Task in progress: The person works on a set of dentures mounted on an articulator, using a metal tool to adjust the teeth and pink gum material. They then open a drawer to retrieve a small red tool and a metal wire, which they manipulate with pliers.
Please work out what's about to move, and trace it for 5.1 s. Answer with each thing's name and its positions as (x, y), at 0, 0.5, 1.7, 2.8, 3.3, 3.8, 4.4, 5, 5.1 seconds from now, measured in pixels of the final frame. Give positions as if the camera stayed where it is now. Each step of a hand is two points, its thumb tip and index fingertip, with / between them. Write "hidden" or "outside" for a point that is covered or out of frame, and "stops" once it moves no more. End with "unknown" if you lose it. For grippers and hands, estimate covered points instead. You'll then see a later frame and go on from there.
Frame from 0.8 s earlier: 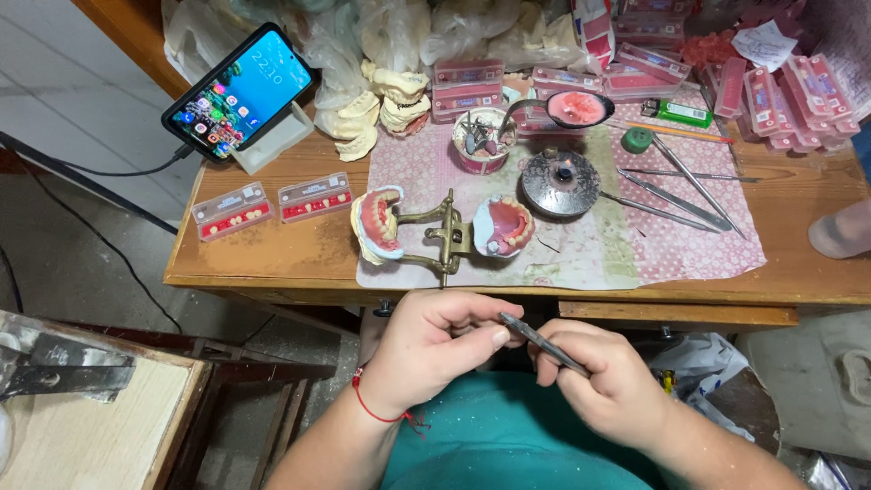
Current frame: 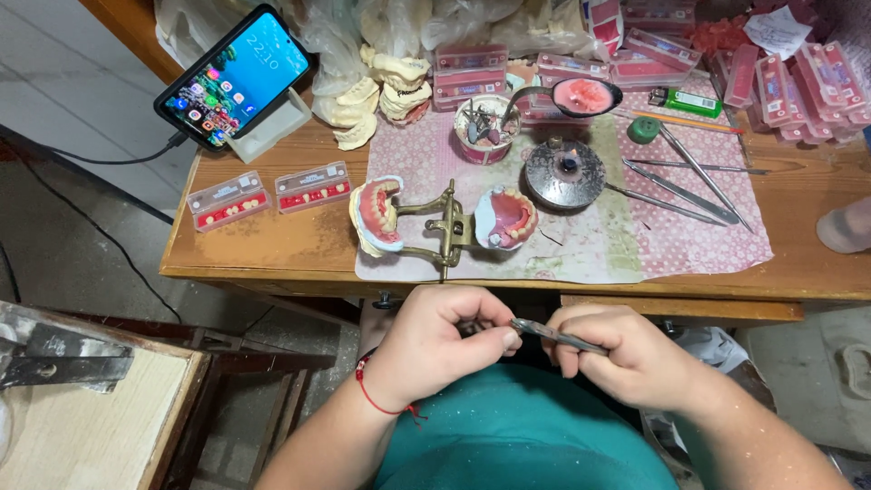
metal pliers: (566, 340) (571, 334) (677, 230) stops
small bent wire clasp: (513, 324) (510, 324) (552, 338) (518, 332) (516, 301) hidden hidden hidden hidden
left hand: (516, 337)/(512, 336) (513, 332)/(509, 337) (550, 341)/(554, 343) (518, 334)/(507, 332) (509, 310)/(487, 295) (493, 253)/(485, 223) (488, 257)/(488, 231) (490, 258)/(488, 233) (483, 254)/(487, 233)
right hand: (572, 346)/(572, 377) (610, 346)/(589, 368) (566, 338)/(550, 322) (528, 340)/(526, 337) (527, 286)/(529, 292) (488, 237)/(500, 224) (492, 235)/(512, 229) stops

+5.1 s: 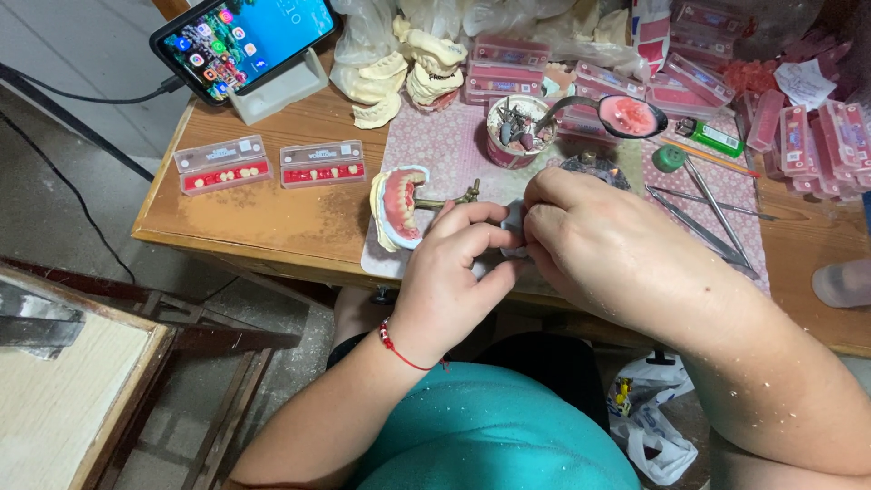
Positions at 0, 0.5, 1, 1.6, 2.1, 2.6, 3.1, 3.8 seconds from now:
small bent wire clasp: hidden hidden (529, 248) (523, 245) (524, 245) (527, 253) (550, 261) (565, 318)
left hand: (507, 265)/(515, 243) (518, 260)/(515, 245) (522, 262)/(516, 245) (520, 260)/(514, 245) (519, 258)/(510, 246) (517, 252)/(523, 250) (542, 279)/(544, 269) (557, 326)/(547, 329)
right hand: (532, 245)/(548, 242) (553, 221)/(539, 210) (544, 265)/(537, 230) (539, 260)/(532, 228) (536, 261)/(532, 226) (539, 264)/(536, 231) (568, 254)/(548, 246) (601, 321)/(577, 315)

